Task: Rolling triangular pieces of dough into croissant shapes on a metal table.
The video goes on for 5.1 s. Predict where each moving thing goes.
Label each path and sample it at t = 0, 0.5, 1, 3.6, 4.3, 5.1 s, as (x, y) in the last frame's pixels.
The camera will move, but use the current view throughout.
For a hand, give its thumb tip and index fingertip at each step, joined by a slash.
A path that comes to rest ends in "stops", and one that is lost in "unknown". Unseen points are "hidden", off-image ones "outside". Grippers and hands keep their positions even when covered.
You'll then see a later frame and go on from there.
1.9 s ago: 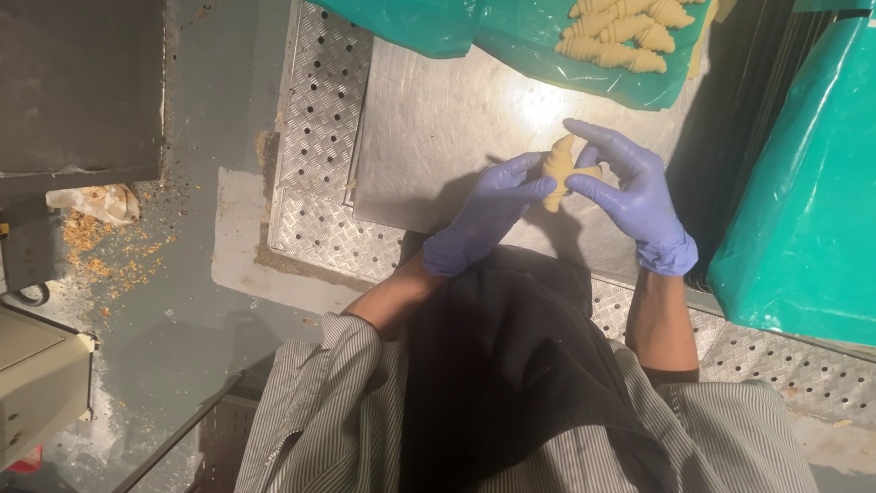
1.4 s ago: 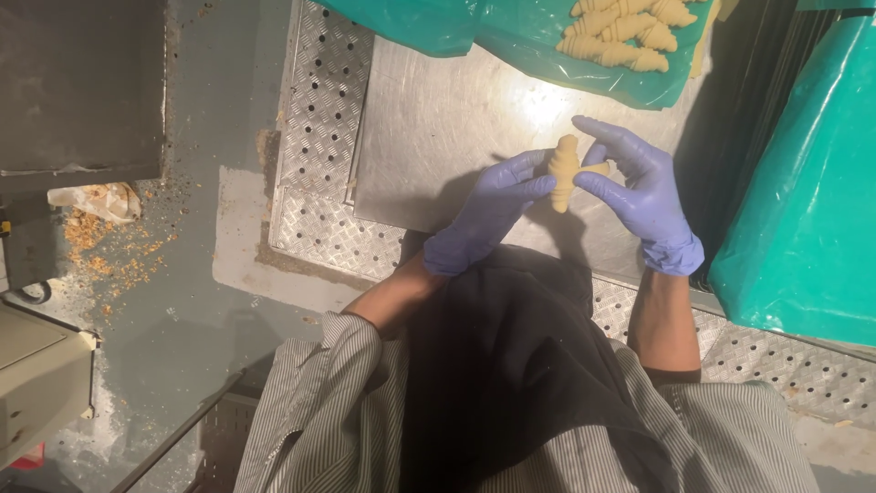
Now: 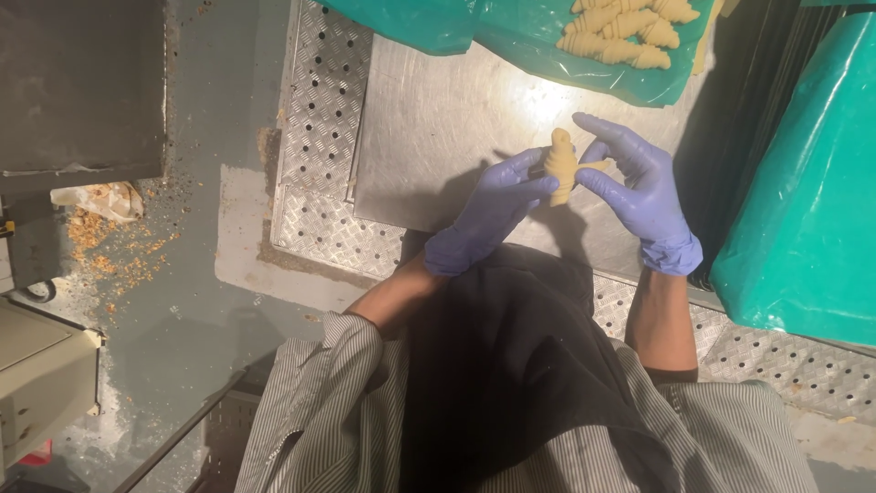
triangular piece of dough: hidden hidden hidden outside (523, 216) (497, 187)
left hand: (552, 182)/(567, 154) (552, 182)/(562, 153) (555, 179)/(566, 152) (519, 187)/(532, 184) (515, 215)/(539, 202) (502, 264)/(494, 222)
right hand: (574, 179)/(579, 121) (570, 177)/(574, 122) (585, 170)/(588, 117) outside (557, 237)/(550, 221) (494, 177)/(480, 178)

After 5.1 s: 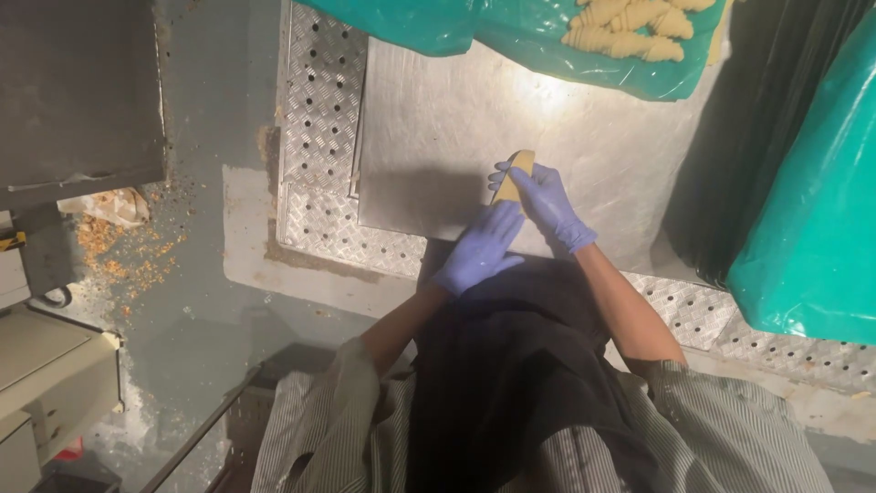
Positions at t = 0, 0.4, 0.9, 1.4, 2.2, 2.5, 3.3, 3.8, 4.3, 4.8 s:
triangular piece of dough: (515, 178) (512, 171) (521, 144) (525, 131) (524, 153) stops
left hand: (521, 255)/(512, 213) (530, 256)/(524, 204) (532, 256)/(528, 204) (533, 254)/(530, 202) (484, 225)/(496, 198) (487, 209)/(494, 202) (497, 209)/(494, 206) (517, 203)/(517, 184) (498, 214)/(502, 204) (511, 217)/(500, 209)
right hand: (512, 169)/(498, 169) (511, 153)/(497, 154) (531, 63)/(513, 73) outside/(529, 1) (539, 213)/(538, 193) (534, 221)/(529, 208) (531, 216)/(531, 209) (531, 208)/(533, 196) (531, 221)/(532, 210) (523, 220)/(532, 209)

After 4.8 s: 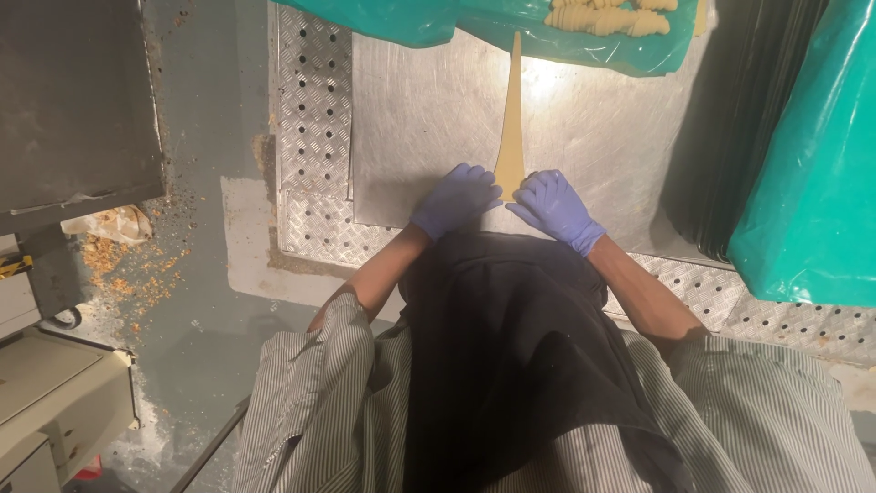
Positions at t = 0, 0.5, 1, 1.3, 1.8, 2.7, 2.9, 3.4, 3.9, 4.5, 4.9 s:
triangular piece of dough: (511, 144) (512, 141) (511, 143) (510, 141) (508, 141) (507, 139) (508, 138) (509, 133) (512, 128) (525, 137) (547, 154)
left hand: (499, 204)/(488, 197) (502, 195)/(491, 192) (501, 194)/(500, 179) (494, 193)/(496, 189) (497, 191)/(498, 184) (503, 186)/(501, 173) (503, 183)/(501, 171) (504, 174)/(505, 155) (506, 166)/(508, 145) (516, 147)/(524, 127) (535, 165)/(550, 146)
right hand: (512, 207)/(520, 194) (509, 201)/(521, 191) (509, 191)/(520, 172) (512, 198)/(518, 188) (512, 194)/(515, 185) (508, 186)/(509, 172) (508, 183)/(510, 169) (510, 174)/(511, 156) (512, 164)/(513, 146) (523, 153)/(543, 90) (551, 159)/(547, 105)

